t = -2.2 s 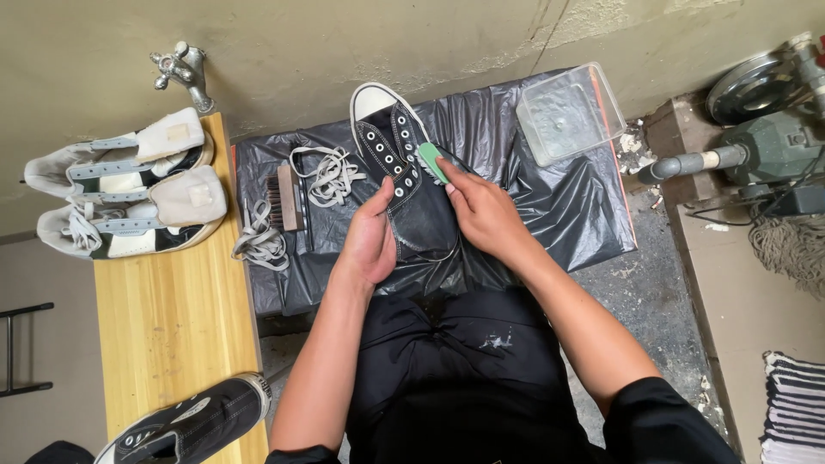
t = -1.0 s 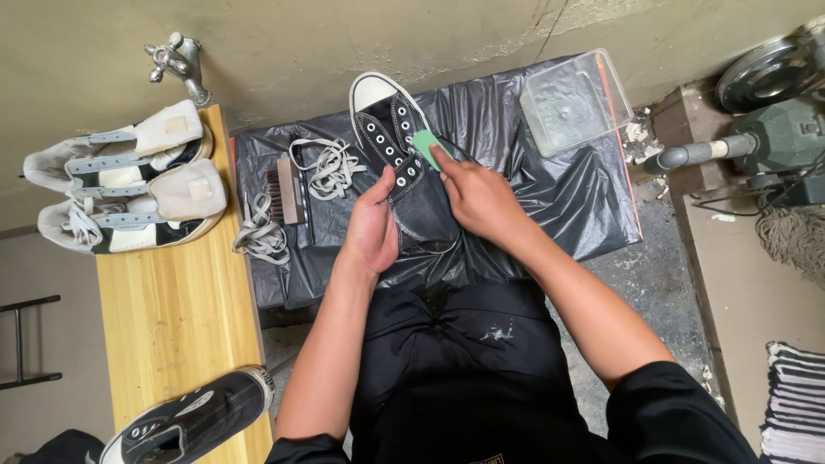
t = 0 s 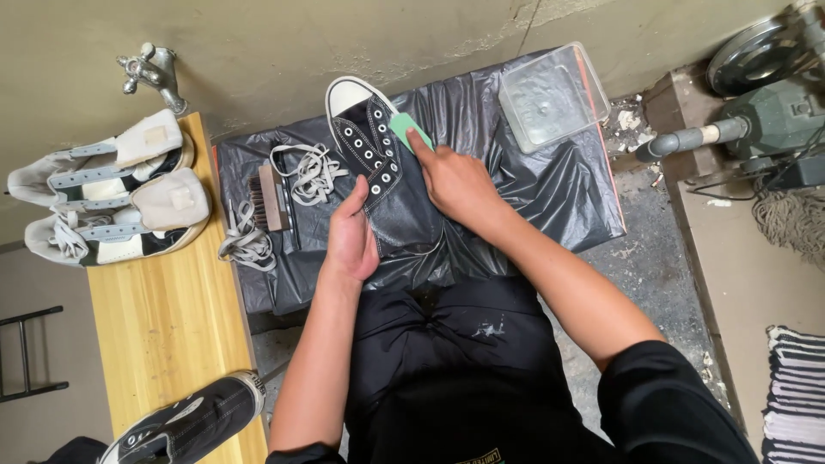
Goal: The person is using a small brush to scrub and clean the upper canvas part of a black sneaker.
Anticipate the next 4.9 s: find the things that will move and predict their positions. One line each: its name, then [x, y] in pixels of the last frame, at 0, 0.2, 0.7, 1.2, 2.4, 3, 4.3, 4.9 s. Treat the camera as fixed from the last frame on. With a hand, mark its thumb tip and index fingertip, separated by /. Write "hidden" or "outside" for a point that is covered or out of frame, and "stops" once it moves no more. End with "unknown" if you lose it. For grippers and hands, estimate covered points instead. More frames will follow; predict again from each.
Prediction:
small green scrubbing brush: [410, 133] [431, 188] [412, 113] [424, 188] [410, 221] [420, 169] [410, 170] [394, 233]
left hand: [364, 174]/[396, 169] [365, 174]/[394, 166] [355, 182]/[381, 176] [365, 169]/[396, 164] [372, 174]/[387, 169] [374, 176]/[399, 164] [371, 169]/[392, 156] [343, 167]/[391, 165]
right hand: [429, 165]/[410, 137] [449, 220]/[431, 189] [429, 138]/[413, 108] [448, 221]/[428, 193] [428, 254]/[413, 220] [438, 193]/[425, 162] [426, 196]/[409, 166] [416, 289]/[402, 232]

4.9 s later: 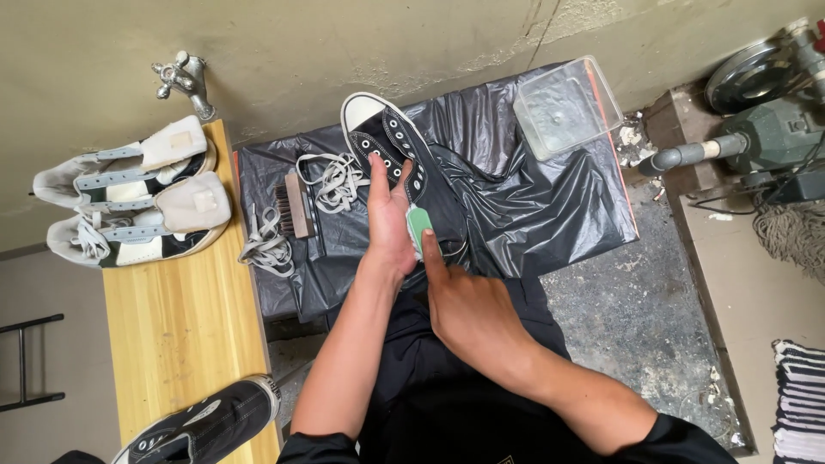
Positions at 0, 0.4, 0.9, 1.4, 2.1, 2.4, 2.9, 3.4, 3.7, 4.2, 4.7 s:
small green scrubbing brush: [420, 232] [460, 189] [434, 204] [434, 260] [447, 168] [444, 198] [446, 201] [440, 201] [431, 229] [438, 174] [435, 215]
left hand: [369, 171]/[410, 171] [427, 194]/[442, 195] [427, 282]/[419, 203] [407, 236]/[419, 190] [439, 199]/[425, 175] [430, 185]/[437, 179] [418, 181]/[440, 178] [411, 176]/[436, 180] [411, 179]/[437, 181] [413, 178]/[445, 180] [405, 176]/[432, 178]
right hand: [442, 286]/[428, 231] [486, 225]/[468, 181] [453, 237]/[436, 198] [458, 296]/[432, 262] [466, 195]/[452, 162] [462, 228]/[450, 198] [471, 240]/[457, 201] [465, 235]/[447, 205] [459, 269]/[439, 228] [456, 202]/[441, 175] [455, 253]/[442, 219]

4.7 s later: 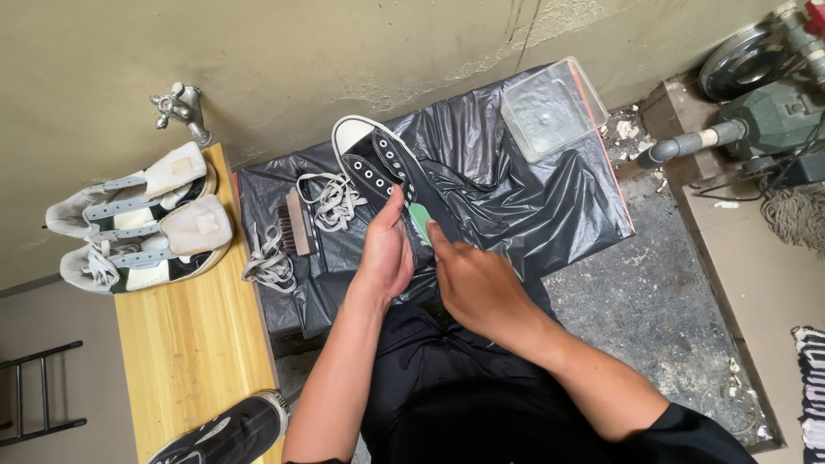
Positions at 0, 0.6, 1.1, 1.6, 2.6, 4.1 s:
small green scrubbing brush: [421, 224] [411, 161] [393, 224] [400, 141] [406, 133] [449, 211]
left hand: [393, 188]/[420, 187] [389, 192]/[422, 186] [356, 201]/[405, 197] [402, 197]/[418, 187] [394, 200]/[413, 192] [394, 194]/[413, 183]
right hand: [443, 260]/[430, 228] [431, 181]/[415, 165] [422, 248]/[401, 224] [427, 163]/[405, 142] [429, 160]/[406, 141] [478, 246]/[452, 216]

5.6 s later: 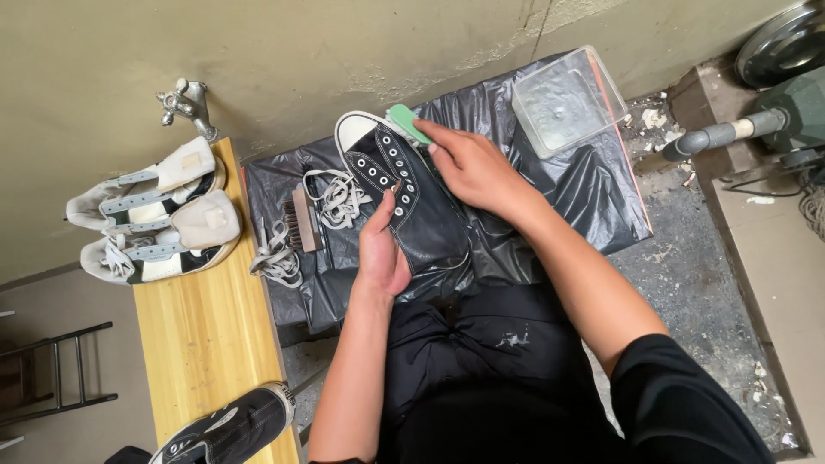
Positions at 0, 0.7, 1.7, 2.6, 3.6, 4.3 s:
small green scrubbing brush: [410, 124] [470, 230] [460, 213] [440, 196] [382, 123] [433, 234]
left hand: [391, 189]/[414, 174] [389, 189]/[411, 174] [390, 191]/[412, 177] [394, 190]/[425, 188] [389, 188]/[420, 179] [389, 193]/[405, 178]
right hand: [435, 144]/[413, 120] [502, 260]/[476, 234] [490, 250]/[463, 221] [464, 228]/[443, 204] [406, 147]/[381, 124] [456, 269]/[434, 241]

